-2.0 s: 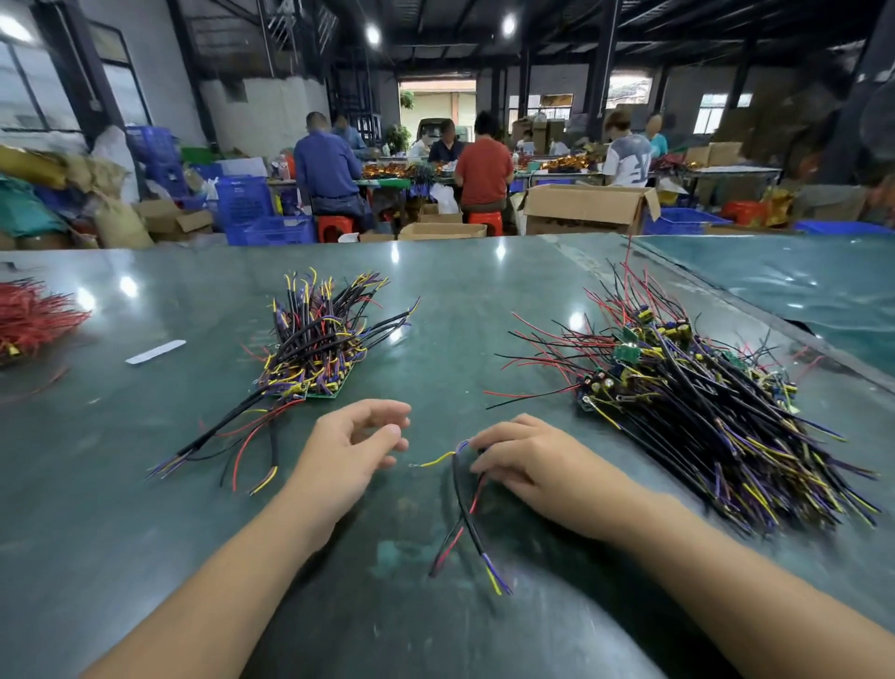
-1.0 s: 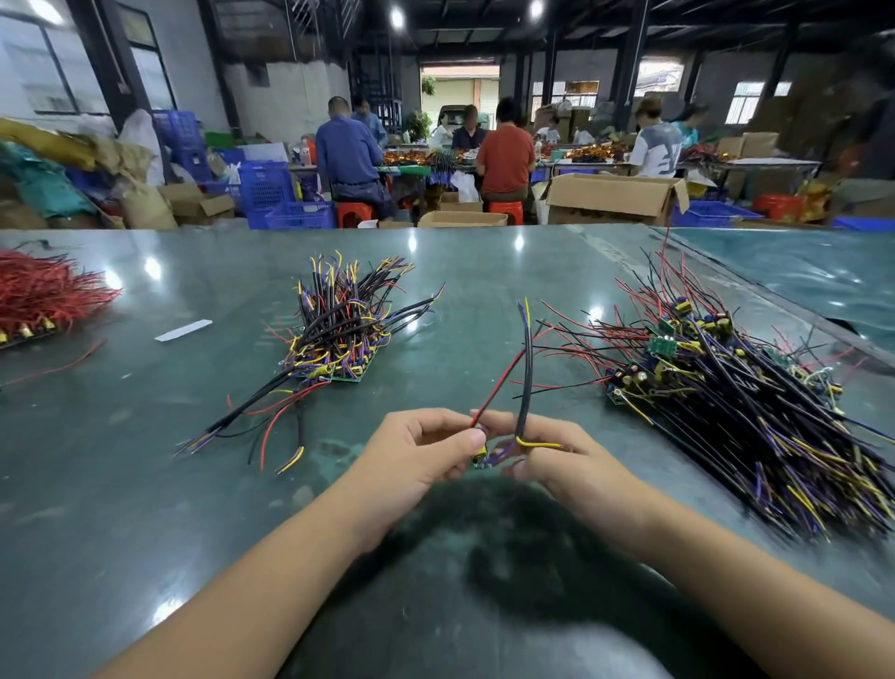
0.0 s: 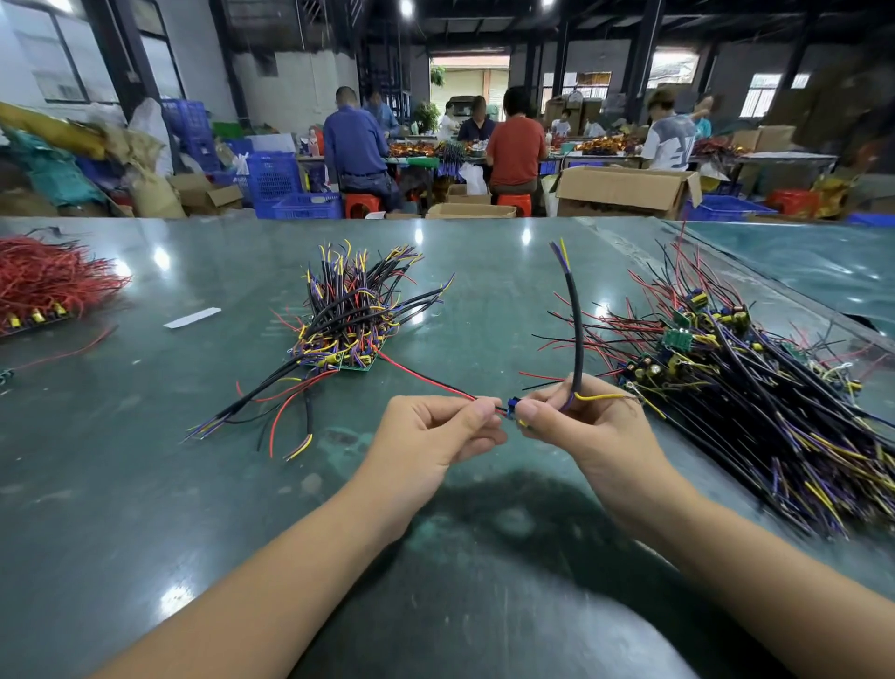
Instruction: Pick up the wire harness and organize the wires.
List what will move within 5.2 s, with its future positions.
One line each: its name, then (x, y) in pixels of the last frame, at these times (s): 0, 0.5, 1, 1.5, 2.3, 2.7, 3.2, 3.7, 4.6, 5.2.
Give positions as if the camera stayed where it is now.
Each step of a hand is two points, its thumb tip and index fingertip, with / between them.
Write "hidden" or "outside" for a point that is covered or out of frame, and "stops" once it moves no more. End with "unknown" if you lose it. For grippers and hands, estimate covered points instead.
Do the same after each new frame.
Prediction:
wire harness with small circuit board: (520, 409) (517, 414) (505, 429) (523, 416) (483, 419) (487, 420) (487, 407) (481, 406) (481, 403) (466, 401)
left hand: (487, 403)/(505, 406) (488, 392)/(504, 407) (485, 394)/(526, 423) (366, 336)/(431, 348) (468, 411)/(491, 390) (489, 430)/(499, 411) (488, 416)/(496, 397) (470, 403)/(484, 392) (490, 417)/(496, 400) (473, 409)/(477, 399)
right hand: (517, 412)/(543, 418) (514, 419)/(542, 428) (508, 434)/(533, 443) (518, 427)/(556, 428) (520, 404)/(524, 386) (521, 407)/(525, 421) (521, 402)/(531, 434) (526, 415)/(519, 405) (539, 400)/(533, 386) (527, 391)/(524, 382)

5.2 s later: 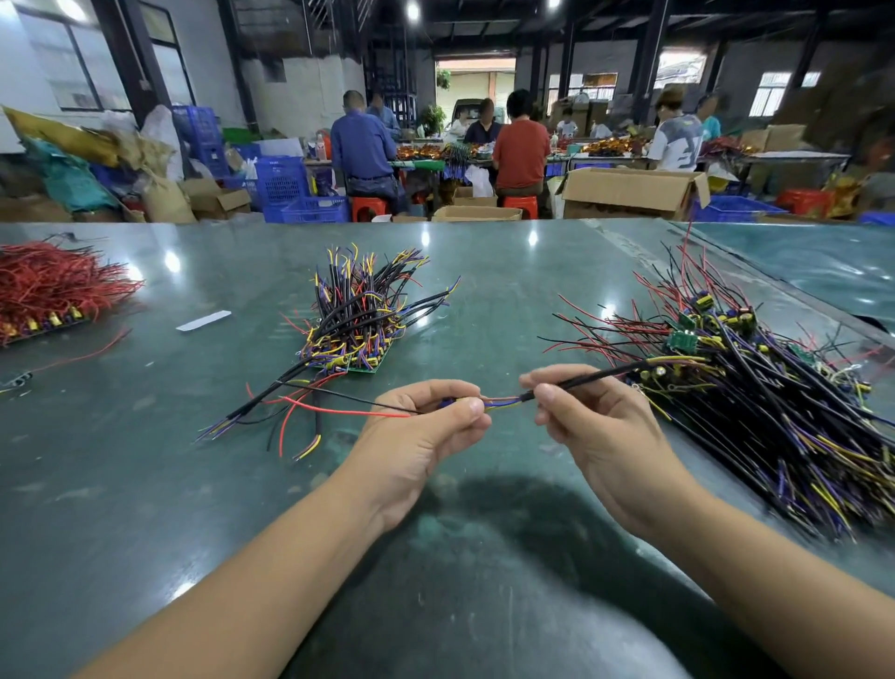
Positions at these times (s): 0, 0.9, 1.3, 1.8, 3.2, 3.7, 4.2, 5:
wire harness with small circuit board: (473, 402) (457, 397) (445, 385) (437, 376) (732, 294) hidden hidden hidden
wire harness with small circuit board: (262, 398) (262, 398) (262, 398) (262, 398) (262, 398) (289, 385) (390, 370) (548, 373)
wire harness with small circuit board: (277, 391) (277, 391) (277, 391) (277, 391) (277, 391) (304, 376) (391, 372) (537, 367)
left hand: (480, 410)/(484, 400) (464, 399)/(457, 393) (450, 385)/(444, 378) (441, 375)/(437, 369) (299, 329)/(348, 326) (329, 379)/(345, 349) (380, 380)/(410, 367) (433, 370)/(451, 402)
right hand: (534, 392)/(530, 383) (639, 329)/(600, 351) (598, 350)/(579, 343) (613, 348)/(613, 338) (771, 313)/(770, 327) (594, 404)/(581, 397) (545, 417)/(528, 418) (567, 386)/(569, 362)

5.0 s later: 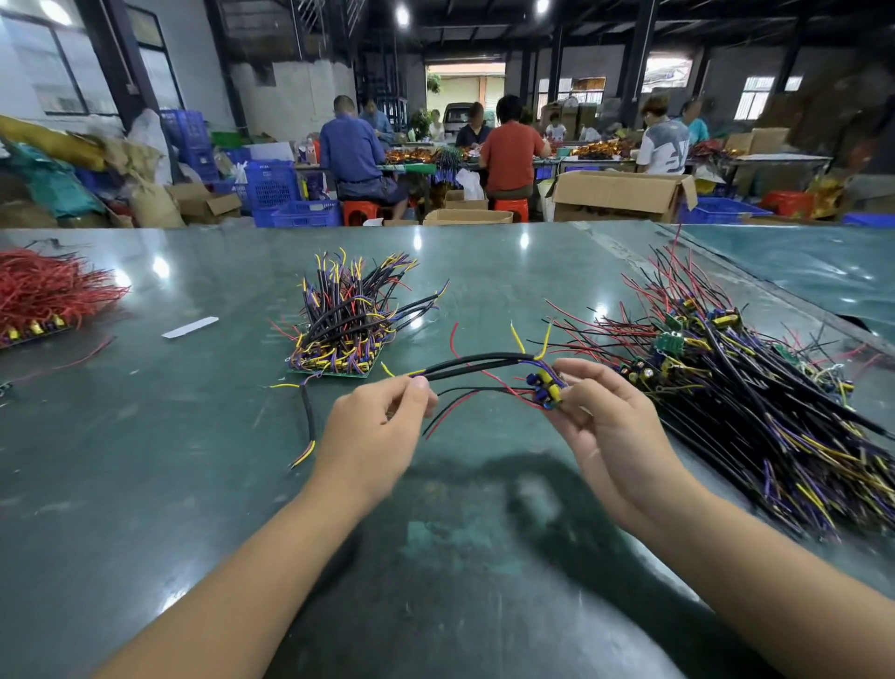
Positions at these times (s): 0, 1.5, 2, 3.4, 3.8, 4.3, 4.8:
wire harness with small circuit board: (531, 378) (494, 453) (495, 460) (493, 471) (492, 464) (484, 479) (491, 493)
wire harness with small circuit board: (520, 372) (480, 446) (480, 455) (266, 366) stops
left hand: (419, 376)/(437, 407) (482, 450)/(489, 442) (481, 454)/(486, 449) (490, 442)/(490, 438) (483, 427)/(468, 438) (437, 378)/(451, 416) (375, 344)/(394, 401)
right hand: (554, 390)/(555, 366) (485, 447)/(480, 437) (480, 459)/(473, 448) (474, 463)/(472, 464) (489, 454)/(482, 455) (475, 471)/(479, 477) (482, 483)/(482, 486)

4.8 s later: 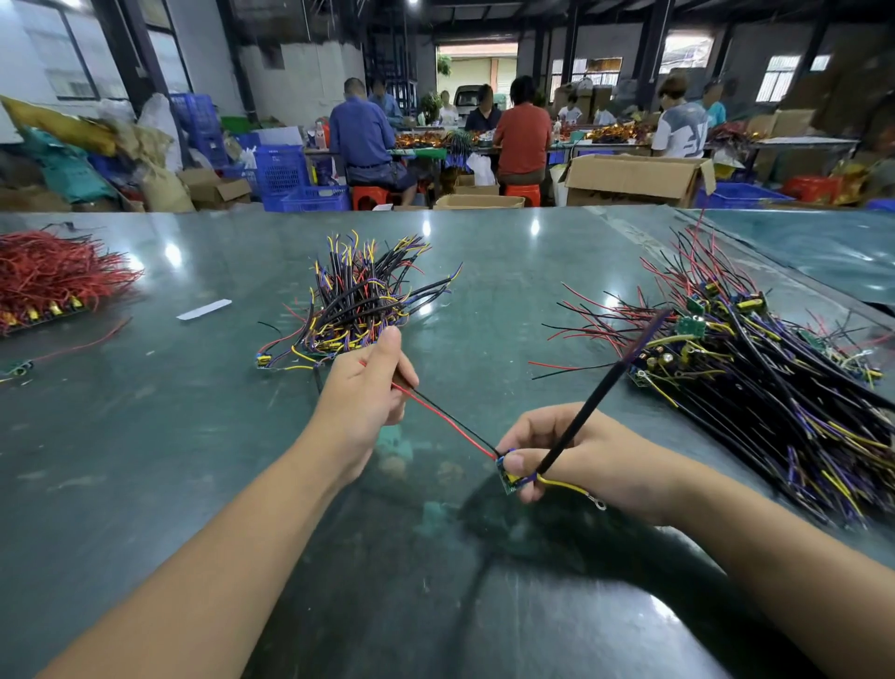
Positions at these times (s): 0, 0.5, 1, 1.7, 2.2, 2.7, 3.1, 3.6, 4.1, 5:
wire harness with small circuit board: (512, 473) (511, 454) (507, 472) (504, 451) (472, 400) (485, 394) (491, 397) (497, 388) (474, 370) (680, 228)
left hand: (391, 325)/(411, 382) (463, 378)/(513, 390) (391, 324)/(436, 366) (505, 426)/(521, 416) (477, 393)/(470, 390) (485, 389)/(486, 382) (484, 386)/(495, 387) (488, 384)/(499, 378) (453, 363)/(460, 362) (458, 368)/(459, 349)
right hand: (500, 465)/(500, 467) (507, 449)/(513, 440) (497, 465)/(512, 455) (491, 440)/(506, 438) (502, 412)/(504, 401) (512, 400)/(517, 408) (524, 402)/(523, 401) (550, 375)/(546, 368) (660, 320)/(655, 348) (728, 314)/(711, 263)

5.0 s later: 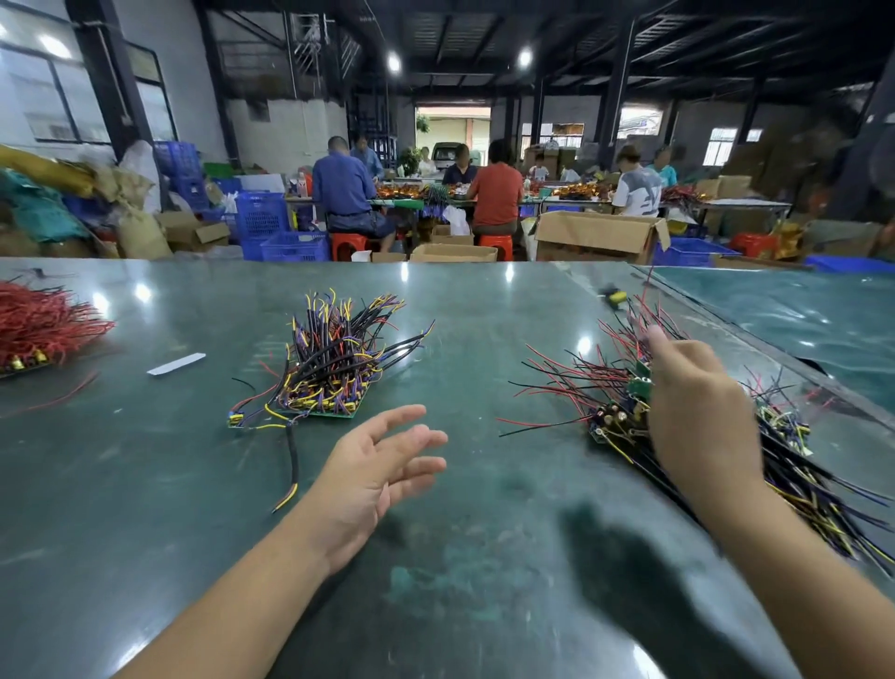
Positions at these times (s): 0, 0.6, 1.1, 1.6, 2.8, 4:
wire harness with small circuit board: (257, 403) (254, 407) (186, 461) (216, 417) (426, 471) (445, 474)
circuit board panel with bundled wires: (336, 361) (336, 361) (337, 393) (290, 390) stops
left hand: (425, 434)/(427, 412) (305, 445)/(321, 424) (284, 409)/(292, 402) (194, 430)/(221, 401) (434, 479)/(428, 414) (432, 447)/(443, 447)
right hand: (668, 380)/(651, 334) (547, 452)/(531, 426) (504, 476)/(486, 465) (424, 477)/(409, 438) (443, 452)/(443, 445) (427, 468)/(434, 465)

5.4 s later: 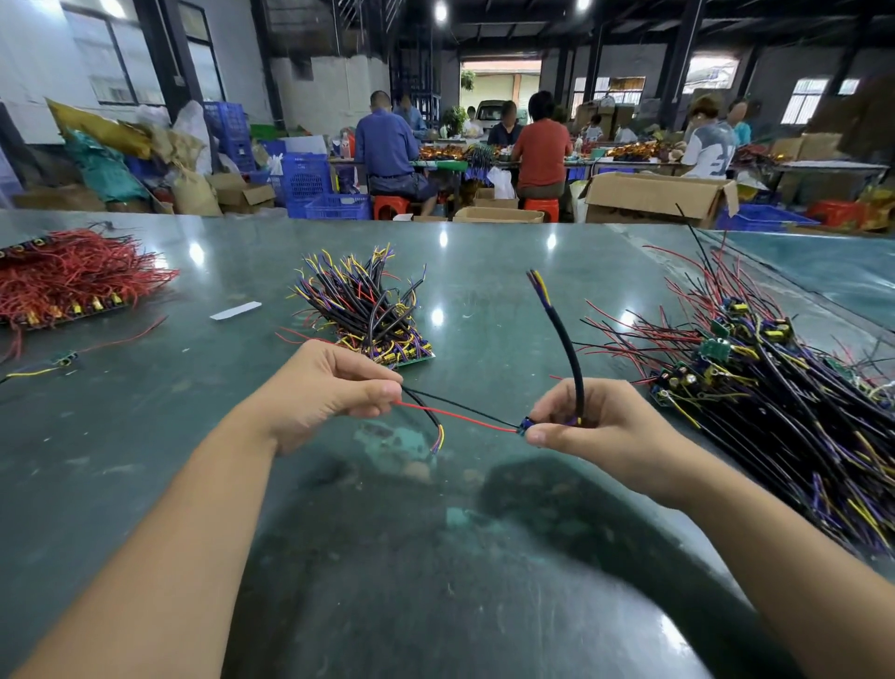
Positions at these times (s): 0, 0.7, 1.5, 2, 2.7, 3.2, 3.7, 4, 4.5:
wire harness with small circuit board: (529, 426) (497, 420) (490, 404) (504, 408) (500, 402) (489, 393) (498, 386) (479, 384) (479, 370)
left hand: (398, 393)/(404, 384) (476, 398)/(492, 397) (487, 401)/(489, 369) (499, 406)/(498, 398) (488, 400)/(502, 394) (473, 391)/(485, 383) (477, 385)/(498, 377) (463, 384)/(477, 376) (349, 329)/(401, 334)
right hand: (522, 438)/(534, 431) (509, 422)/(520, 407) (516, 410)/(517, 421) (524, 410)/(528, 406) (529, 405)/(533, 387) (653, 370)/(605, 367) (661, 362)/(644, 377) (579, 372)/(628, 320) (576, 414)/(540, 388)

